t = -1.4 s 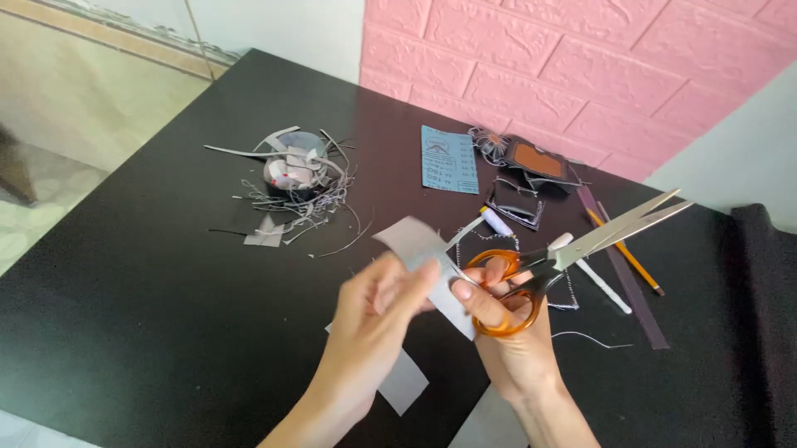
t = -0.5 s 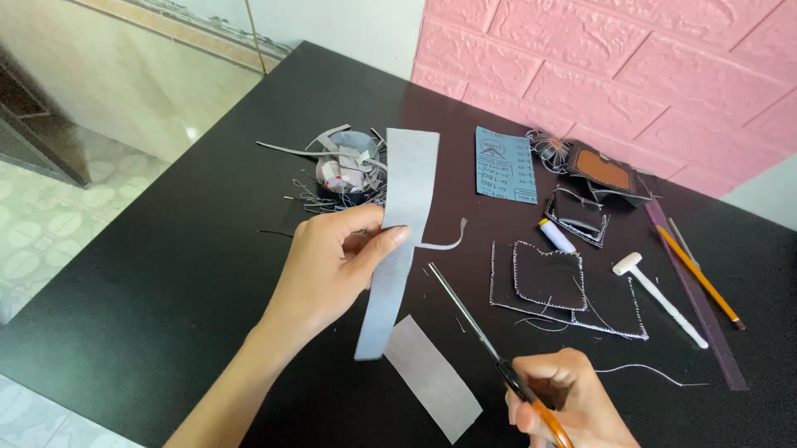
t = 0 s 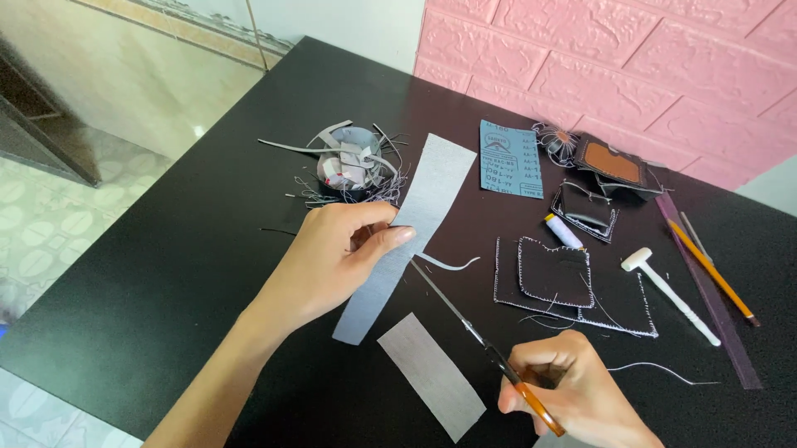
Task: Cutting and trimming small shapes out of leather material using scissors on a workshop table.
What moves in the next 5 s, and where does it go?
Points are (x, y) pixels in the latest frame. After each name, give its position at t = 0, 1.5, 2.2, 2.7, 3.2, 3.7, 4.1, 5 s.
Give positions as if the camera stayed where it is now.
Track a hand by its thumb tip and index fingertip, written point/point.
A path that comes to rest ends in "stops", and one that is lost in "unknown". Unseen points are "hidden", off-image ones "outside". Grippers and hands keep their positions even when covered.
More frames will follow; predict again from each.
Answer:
orange-handled scissors: (489, 350) (460, 311) (424, 271) (517, 282) (628, 357) hidden hidden (690, 347)
long grey leather strip: (406, 239) (386, 219) (349, 193) (347, 228) (283, 321) (272, 310) stops
small dark leather piece with grey back: hidden hidden hidden hidden hidden hidden (260, 177) (628, 321)
left hand: (408, 229)/(357, 246) (387, 209)/(360, 239) (343, 184)/(336, 207) (345, 235)/(351, 247) (301, 317)/(290, 298) (301, 217)/(275, 209) (273, 188)/(262, 179) (625, 324)/(624, 306)
right hand: (503, 387)/(505, 408) (455, 357)/(534, 362) (448, 305)/(456, 317) (517, 319)/(526, 335) (641, 410)/(620, 390) unknown

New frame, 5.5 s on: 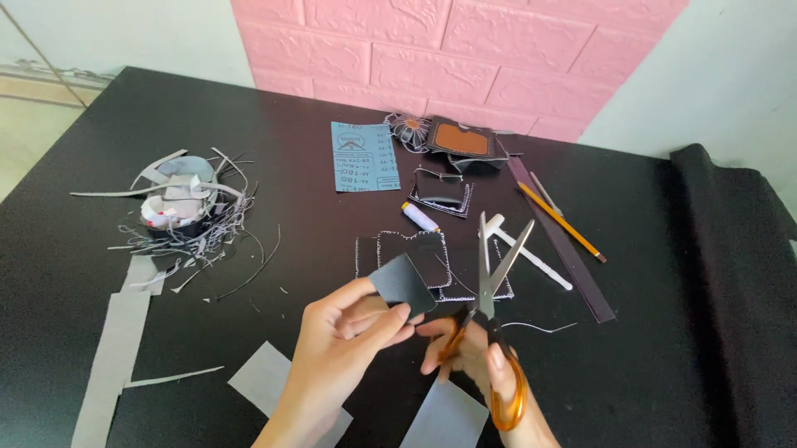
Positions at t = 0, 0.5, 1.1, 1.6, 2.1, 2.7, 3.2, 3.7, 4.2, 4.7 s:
orange-handled scissors: (484, 314) (428, 347) (430, 348) (430, 349) (433, 351) (428, 354) (428, 358) stops
small dark leather piece with grey back: (403, 286) (396, 284) (398, 292) (399, 292) (395, 290) (390, 288) (385, 292) (381, 295) stops
left hand: (408, 308)/(406, 318) (405, 306)/(373, 339) (411, 313)/(404, 344) (412, 316)/(406, 341) (412, 314)/(408, 336) (391, 296)/(358, 346) (389, 307)/(339, 347) (386, 303)/(339, 342) (384, 305)/(394, 312) (377, 290)/(381, 315)
right hand: (483, 339)/(423, 334) (428, 384)/(384, 369) (437, 382)/(388, 378) (437, 387)/(394, 380) (440, 392)/(421, 411) (425, 397)/(437, 427) (421, 402)/(434, 427) (422, 408)/(439, 421) (427, 404)/(443, 426) (424, 412)/(442, 426)

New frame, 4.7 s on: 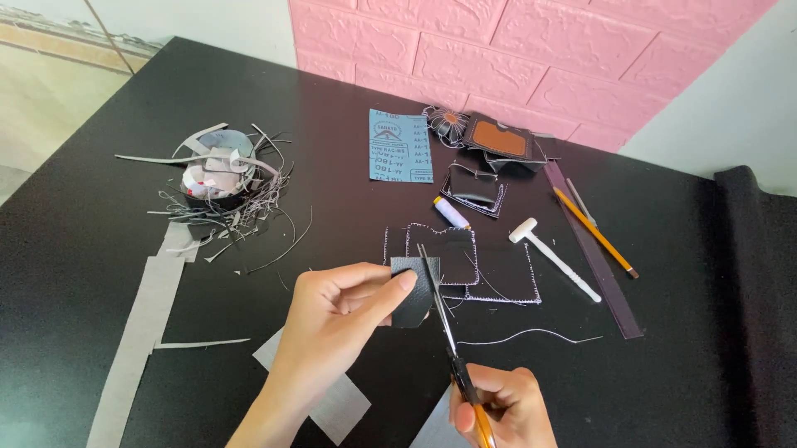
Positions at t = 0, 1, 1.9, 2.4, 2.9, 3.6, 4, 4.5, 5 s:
orange-handled scissors: (455, 356) (461, 360) (338, 324) (267, 297) (242, 288) (303, 247) (411, 238) (509, 274) (454, 326)
small dark leather piece with grey back: (415, 290) (416, 303) (274, 287) (202, 264) (202, 262) (216, 248) (350, 253) (429, 241) (437, 231)
left hand: (412, 279)/(412, 305) (414, 296)/(422, 310) (273, 279)/(288, 296) (204, 257)/(216, 273) (201, 257)/(218, 270) (210, 240)/(224, 236) (343, 263)/(312, 260) (418, 260)/(418, 232) (428, 256)/(425, 232)
right hand: (445, 406)/(458, 422) (465, 412)/(471, 424) (345, 364)/(367, 390) (272, 327)/(305, 364) (248, 314)/(283, 357) (278, 275)/(279, 293) (365, 272)/(373, 282) (463, 295)/(443, 281) (476, 369)/(407, 372)

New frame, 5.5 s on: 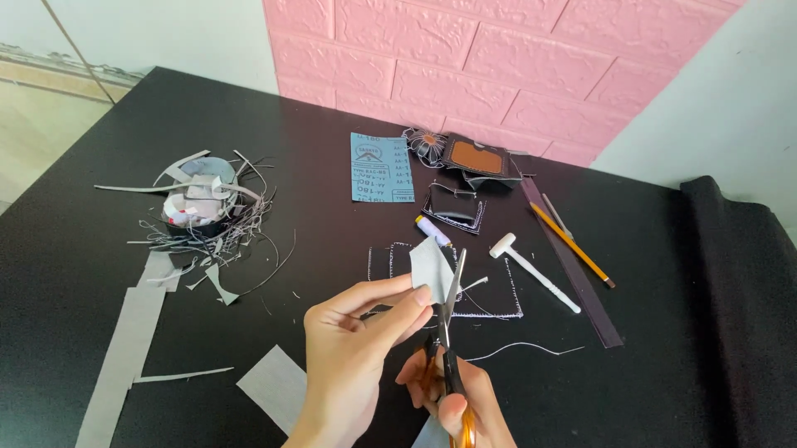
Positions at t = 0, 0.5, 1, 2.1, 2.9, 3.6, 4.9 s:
small dark leather piece with grey back: (431, 269) (430, 270) (426, 267) (413, 265) (423, 279) (417, 281) (420, 299)
left hand: (425, 299)/(419, 278) (427, 300)/(420, 278) (421, 298)/(417, 275) (406, 280)/(405, 275) (416, 291)/(411, 269) (408, 282)/(408, 265) (413, 295)/(418, 280)
right hand: (461, 387)/(400, 385) (460, 384)/(401, 387) (449, 389)/(414, 405) (420, 388)/(428, 420) (437, 385)/(432, 422) (429, 387)/(431, 423) (447, 395)/(441, 422)

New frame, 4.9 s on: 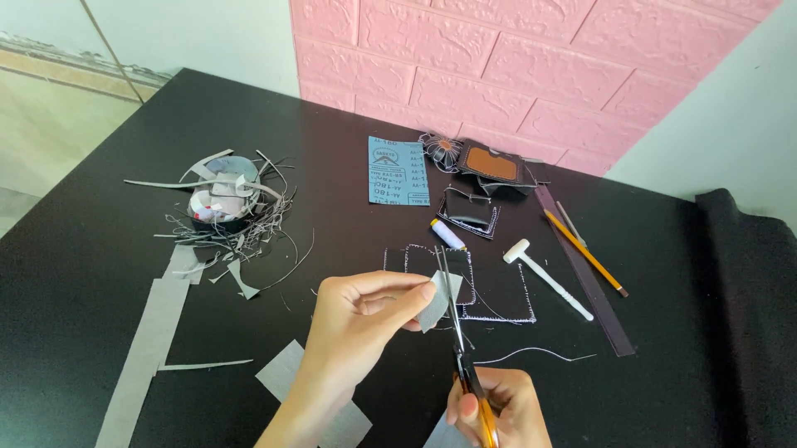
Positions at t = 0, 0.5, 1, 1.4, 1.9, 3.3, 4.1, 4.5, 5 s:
orange-handled scissors: (462, 356) (459, 356) (456, 360) (388, 343) (301, 324) (336, 257) (460, 263) (486, 305) (506, 321)
small dark leather piece with grey back: (438, 297) (432, 298) (430, 304) (346, 288) (259, 281) (247, 263) (373, 276) (375, 250) (382, 288)
left hand: (432, 293)/(437, 279) (426, 290)/(435, 282) (424, 295)/(432, 296) (338, 282)/(349, 276) (249, 277)/(262, 266) (242, 267)/(249, 244) (364, 303)/(365, 276) (369, 267)/(367, 247) (374, 297)/(381, 276)
right hand: (461, 393)/(453, 421) (449, 401)/(455, 424) (446, 403)/(453, 423) (381, 373)/(394, 407) (293, 348)/(318, 388) (284, 283)/(290, 289) (400, 291)/(390, 287) (434, 329)/(424, 332) (456, 340)/(442, 338)

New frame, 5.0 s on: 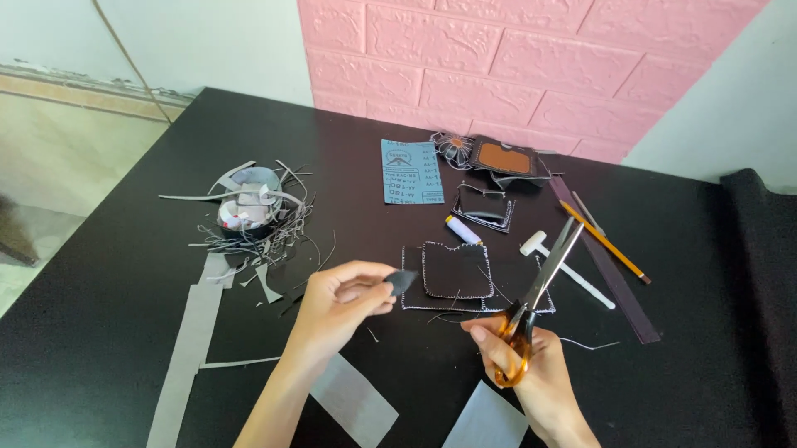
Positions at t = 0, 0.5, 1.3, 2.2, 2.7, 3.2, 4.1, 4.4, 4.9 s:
orange-handled scissors: (523, 311) (534, 306) (534, 306) (530, 310) (500, 319) (495, 321) (469, 327) (484, 320) (489, 316)
small dark leather piece with grey back: (400, 283) (457, 321) (462, 317) (462, 326) (443, 348) (441, 350) (430, 357) (439, 349) (439, 348)
narrow leather scrap: (217, 268) (217, 268) (217, 268) (217, 268) (225, 268) (233, 268) (399, 255) (229, 270) (301, 280)
left hand: (393, 292)/(399, 271) (451, 342)/(459, 299) (461, 338)/(456, 307) (457, 333)/(457, 325) (236, 266)/(239, 261) (238, 254)/(230, 258) (372, 283)/(377, 253) (242, 243)/(247, 239) (284, 307)/(293, 281)
right hand: (474, 330)/(461, 329) (481, 325)/(474, 329) (479, 327)/(474, 329) (478, 328)/(475, 336) (461, 350)/(458, 348) (457, 353)/(453, 352) (447, 357)/(441, 360) (452, 348)/(450, 352) (457, 347)/(454, 351)

